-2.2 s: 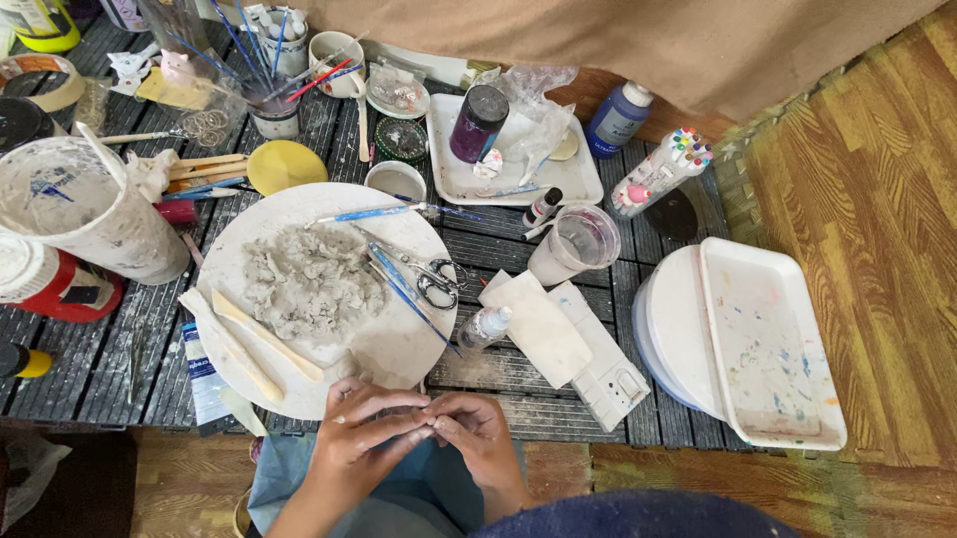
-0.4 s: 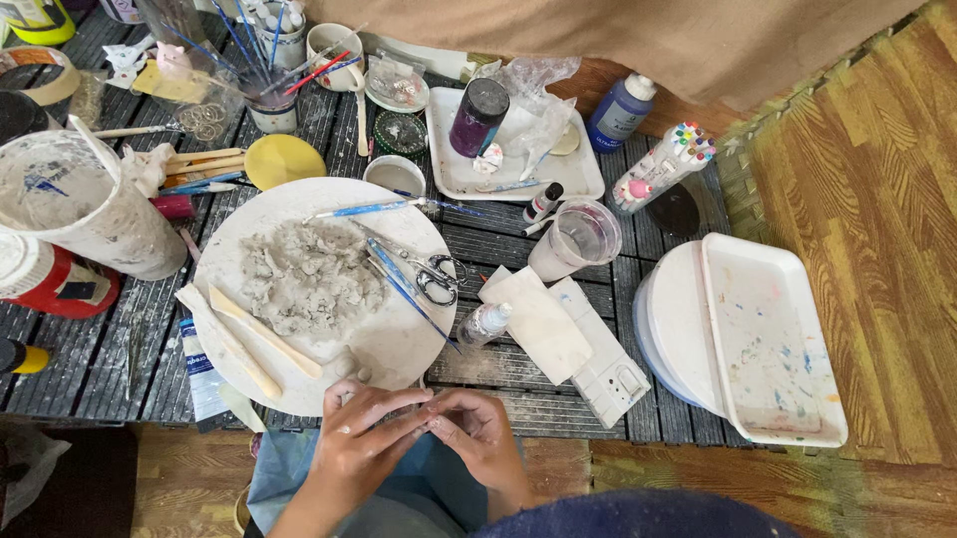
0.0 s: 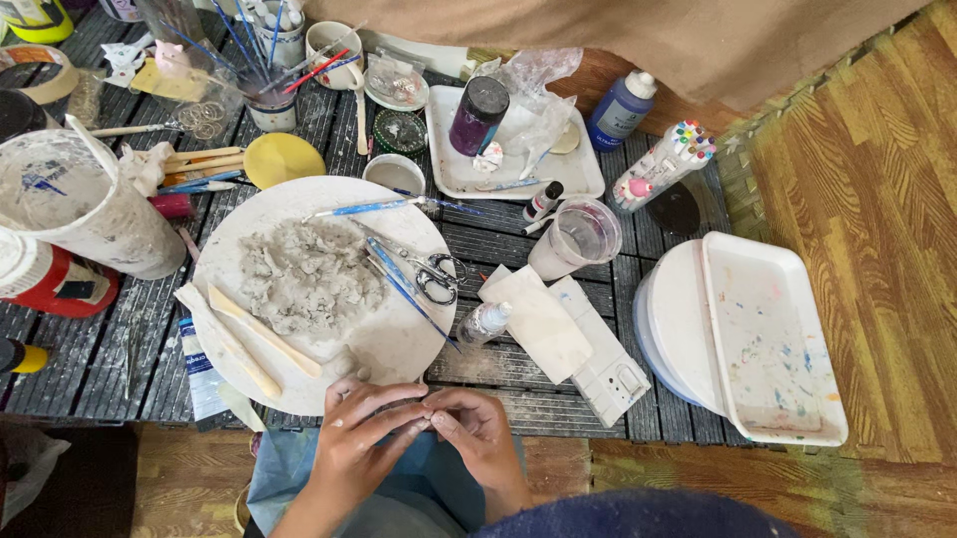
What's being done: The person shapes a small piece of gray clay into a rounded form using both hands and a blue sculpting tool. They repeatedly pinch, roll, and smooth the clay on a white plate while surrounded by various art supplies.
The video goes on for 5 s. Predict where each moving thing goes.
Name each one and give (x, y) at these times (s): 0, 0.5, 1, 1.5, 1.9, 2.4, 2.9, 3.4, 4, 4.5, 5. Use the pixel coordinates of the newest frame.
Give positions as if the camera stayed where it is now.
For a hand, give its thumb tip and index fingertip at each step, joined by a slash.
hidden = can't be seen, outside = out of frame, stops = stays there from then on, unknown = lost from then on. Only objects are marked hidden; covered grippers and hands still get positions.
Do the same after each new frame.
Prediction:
small piece of gray clay: (426, 417) (424, 418) (426, 414) (425, 421) (426, 417) (426, 416) (420, 414) (422, 413) (419, 420) (423, 420) (422, 367)
left hand: (423, 426)/(422, 405) (420, 427)/(418, 409) (420, 428)/(421, 407) (422, 436)/(424, 416) (420, 431)/(420, 410) (420, 431)/(419, 409) (418, 431)/(420, 411) (417, 421)/(414, 405) (413, 430)/(410, 412) (418, 430)/(415, 408) (378, 405)/(369, 385)
right hand: (440, 415)/(432, 406) (436, 418)/(433, 413) (434, 422)/(441, 408) (432, 423)/(439, 415) (435, 419)/(433, 412) (437, 417)/(434, 411) (437, 414)/(429, 418) (438, 412)/(428, 405) (439, 414)/(425, 414) (435, 417)/(423, 412) (420, 373)/(422, 364)

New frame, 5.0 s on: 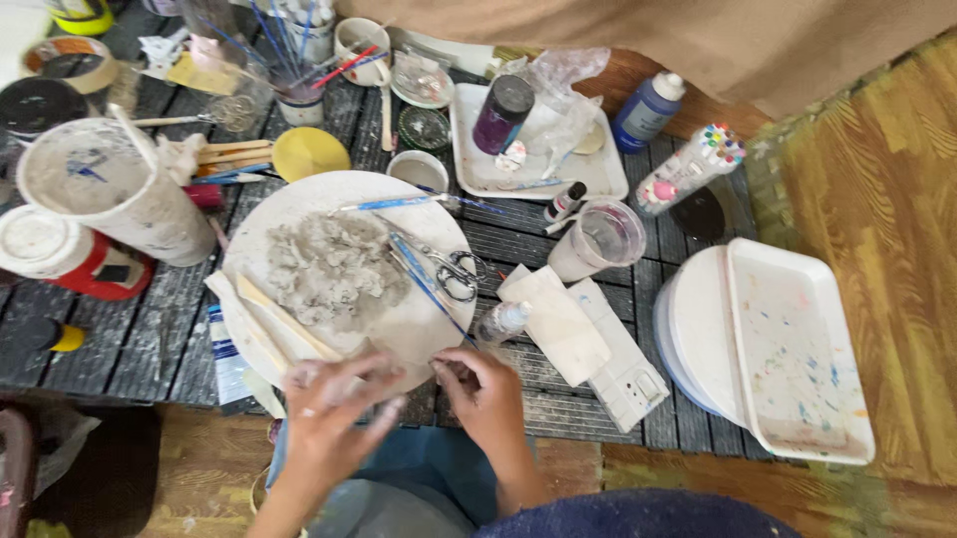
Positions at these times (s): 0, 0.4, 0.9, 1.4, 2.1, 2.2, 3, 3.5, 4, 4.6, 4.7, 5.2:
small piece of gray clay: (440, 363) (416, 362) (418, 348) (440, 345) (440, 422) (439, 419) (482, 400) (468, 397) (462, 398) (446, 413) (447, 416) (436, 413)
left hand: (396, 399)/(388, 378) (286, 312)/(279, 292) (287, 299)/(281, 284) (263, 314)/(249, 302) (424, 437)/(437, 415) (426, 435)/(437, 411) (363, 395)/(362, 377) (415, 370)/(409, 345) (392, 401)/(392, 377) (434, 432)/(438, 407) (435, 436)/(443, 411) (417, 425)/(430, 401)
right hand: (438, 368)/(440, 360) (411, 365)/(422, 358) (415, 355)/(419, 343) (435, 352)/(436, 339) (439, 429)/(432, 414) (439, 425)/(437, 412) (474, 399)/(483, 394) (465, 396)/(480, 390) (462, 404)/(468, 387) (456, 416)/(455, 398) (451, 416)/(458, 405) (443, 414)/(441, 407)

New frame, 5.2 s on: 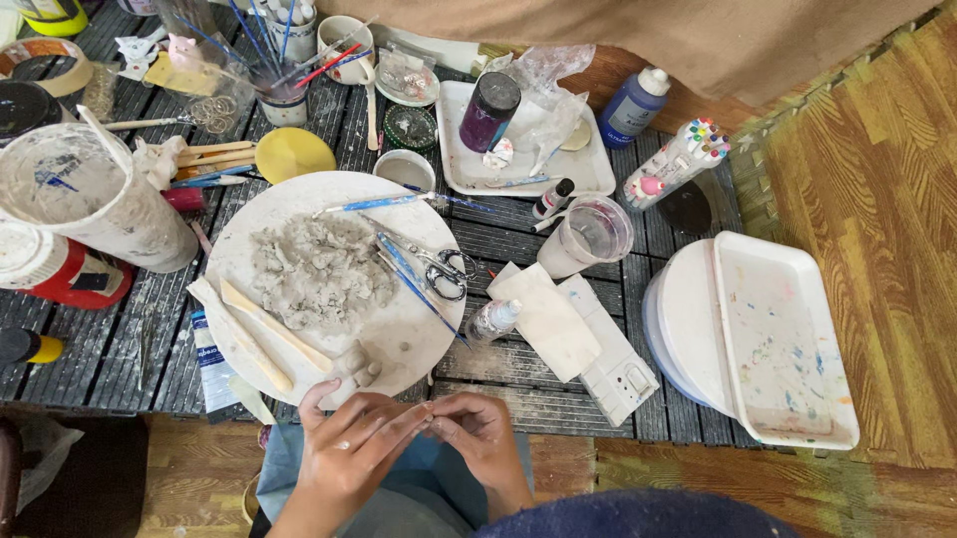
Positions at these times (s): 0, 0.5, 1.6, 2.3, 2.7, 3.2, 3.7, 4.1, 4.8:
small piece of gray clay: (429, 417) (422, 396) (382, 390) (395, 435) (415, 423) (437, 409) (456, 398) (451, 401) (431, 415)
left hand: (410, 430)/(422, 406) (399, 419)/(397, 407) (356, 418)/(338, 406) (396, 443)/(383, 423) (412, 446)/(396, 433) (401, 457)/(383, 414) (380, 440)/(369, 413) (404, 429)/(402, 414) (417, 430)/(419, 403)
right hand: (436, 417)/(434, 410) (431, 394)/(432, 390) (386, 394)/(383, 381) (403, 429)/(389, 425) (412, 436)/(393, 436) (452, 396)/(439, 403) (456, 404)/(459, 393) (455, 405)/(450, 392) (438, 409)/(434, 405)

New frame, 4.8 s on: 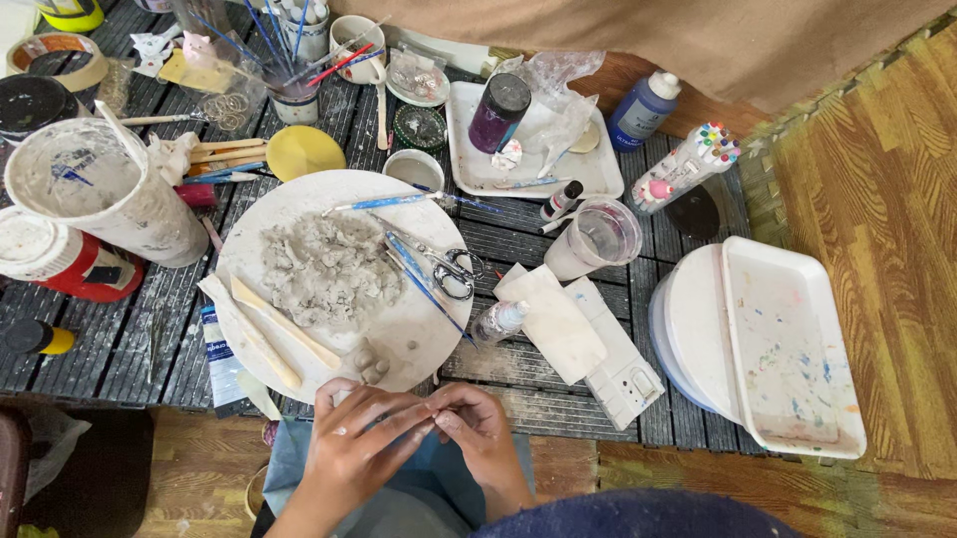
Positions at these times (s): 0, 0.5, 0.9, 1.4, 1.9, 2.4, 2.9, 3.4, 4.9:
small piece of gray clay: (435, 417) (425, 416) (423, 418) (423, 414) (424, 413) (429, 415) (430, 415) (425, 421) (421, 351)
left hand: (422, 433)/(424, 405) (422, 422)/(418, 408) (419, 429)/(419, 411) (418, 432)/(419, 412) (422, 423)/(414, 404) (423, 424)/(419, 405) (420, 425)/(418, 411) (423, 432)/(420, 407) (411, 360)/(409, 346)
right hand: (442, 411)/(438, 407) (433, 414)/(424, 407) (431, 420)/(425, 413) (433, 419)/(427, 415) (435, 416)/(428, 408) (437, 416)/(439, 405) (437, 417)/(439, 404) (439, 419)/(440, 404) (430, 355)/(433, 343)

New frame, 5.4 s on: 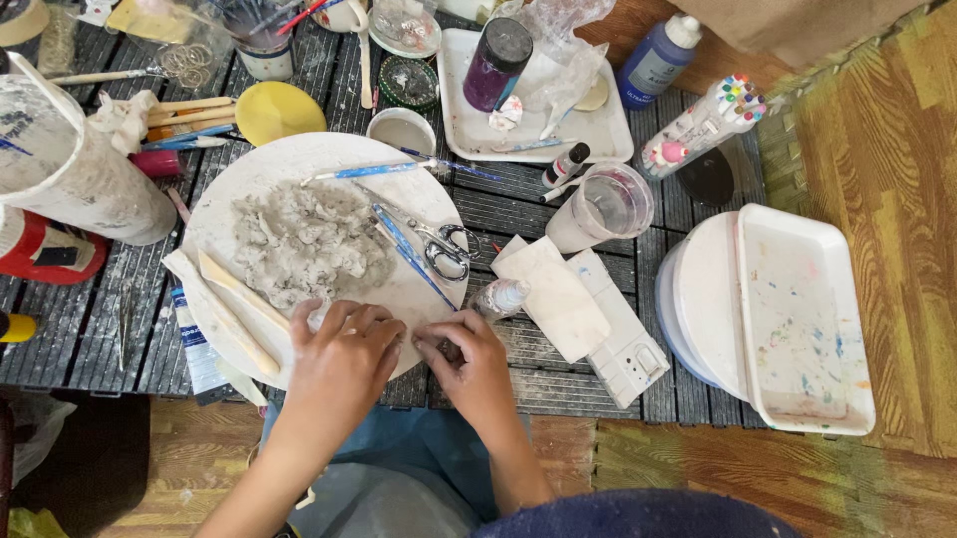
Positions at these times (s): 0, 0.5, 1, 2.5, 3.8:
small piece of gray clay: (410, 335) (406, 333) (404, 333) (406, 371) (411, 379)
thin dark blue paintbrush: (420, 272) (414, 300) (409, 315) (401, 310) (401, 310)
left hand: (393, 351)/(395, 332) (389, 350)/(393, 333) (389, 353)/(389, 336) (392, 397)/(399, 373) (401, 396)/(402, 371)
right hand: (419, 345)/(423, 330) (418, 343)/(422, 328) (417, 344)/(420, 329) (409, 378)/(409, 366) (421, 382)/(421, 379)

